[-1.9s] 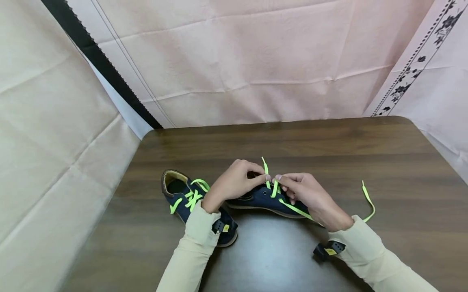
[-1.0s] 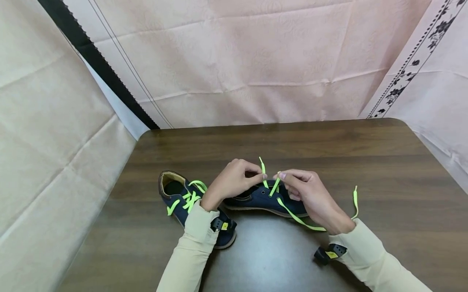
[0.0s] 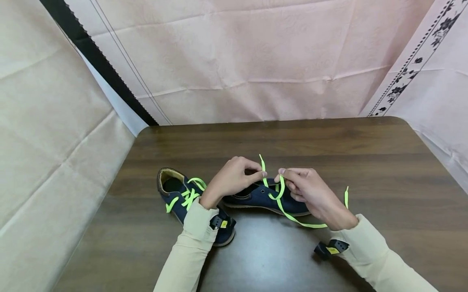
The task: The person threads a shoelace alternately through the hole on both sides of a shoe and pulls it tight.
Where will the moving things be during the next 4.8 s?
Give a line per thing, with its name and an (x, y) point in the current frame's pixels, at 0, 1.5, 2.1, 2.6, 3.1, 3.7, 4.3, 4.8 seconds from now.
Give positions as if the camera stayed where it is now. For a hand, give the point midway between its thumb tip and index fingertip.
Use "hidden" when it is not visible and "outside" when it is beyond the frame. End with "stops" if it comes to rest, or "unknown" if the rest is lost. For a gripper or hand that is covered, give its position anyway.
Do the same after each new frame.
left hand: (263, 178) (257, 154) (256, 151) (253, 149) (266, 160) (266, 159) (269, 163) (263, 172)
right hand: (276, 178) (282, 193) (280, 196) (281, 196) (279, 173) (264, 167) (268, 160) (283, 151)

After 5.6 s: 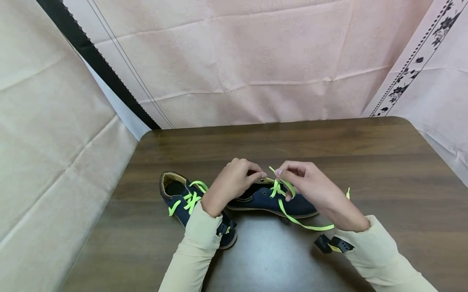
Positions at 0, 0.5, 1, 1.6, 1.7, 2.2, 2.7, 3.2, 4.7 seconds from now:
neon green shoelace: (277, 189) (278, 191) (276, 193) (280, 204) (280, 204) (347, 202) (264, 180) (273, 194) (272, 194)
left hand: (263, 176) (261, 173) (261, 173) (261, 173) (261, 172) (260, 177) (255, 167) (261, 173) (260, 174)
right hand: (274, 176) (271, 185) (267, 185) (267, 184) (265, 184) (266, 187) (266, 188) (266, 185) (270, 186)

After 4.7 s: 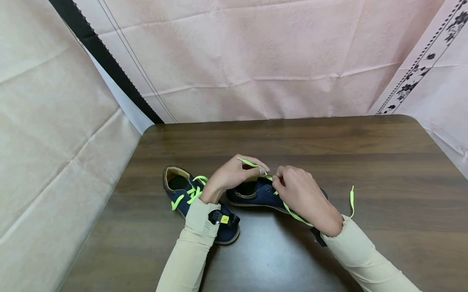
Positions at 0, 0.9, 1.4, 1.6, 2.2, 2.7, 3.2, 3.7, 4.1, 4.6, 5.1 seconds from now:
left hand: (264, 171) (259, 161) (263, 155) (264, 154) (268, 176) (267, 170) (266, 168) (264, 162) (261, 156) (262, 160) (263, 163)
right hand: (274, 183) (272, 184) (266, 171) (265, 170) (266, 168) (279, 183) stops

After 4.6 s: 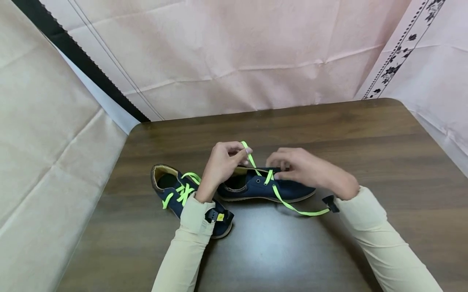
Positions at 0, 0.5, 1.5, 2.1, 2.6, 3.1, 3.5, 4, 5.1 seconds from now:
neon green shoelace: (269, 177) (267, 178) (266, 176) (269, 176) (270, 175) (272, 183) (278, 193) (287, 202) (292, 208)
left hand: (250, 153) (252, 156) (253, 165) (252, 151) (245, 148) (248, 146) (264, 159) (282, 200) (288, 225)
right hand: (271, 171) (269, 174) (266, 167) (276, 175) (279, 197) (281, 201) (283, 211) (293, 221) (313, 187)

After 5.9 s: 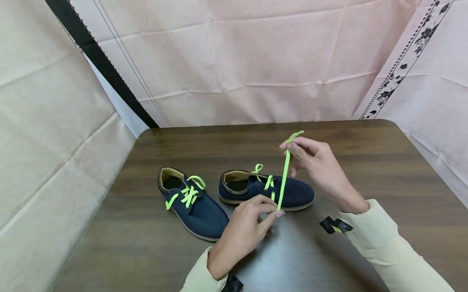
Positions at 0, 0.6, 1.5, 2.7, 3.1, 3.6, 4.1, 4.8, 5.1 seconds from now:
neon green shoelace: (282, 190) (274, 168) (268, 174) (273, 183) stops
left hand: (282, 214) (275, 180) (269, 160) (265, 176) (263, 175) (264, 173) (262, 177) (265, 180) (261, 177)
right hand: (282, 147) (272, 150) (275, 164) (267, 169) (266, 169) (264, 171) (264, 172) (263, 174) (263, 176)

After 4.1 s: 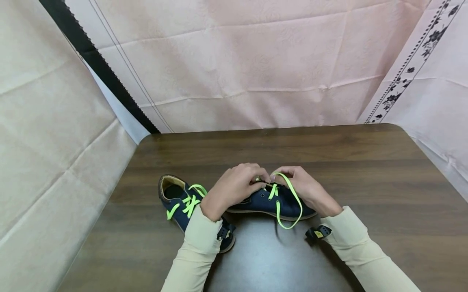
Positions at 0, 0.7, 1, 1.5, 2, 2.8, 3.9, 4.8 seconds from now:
left hand: (266, 185) (269, 187) (265, 184) (267, 187) (266, 185) (267, 173) (257, 166) (261, 157)

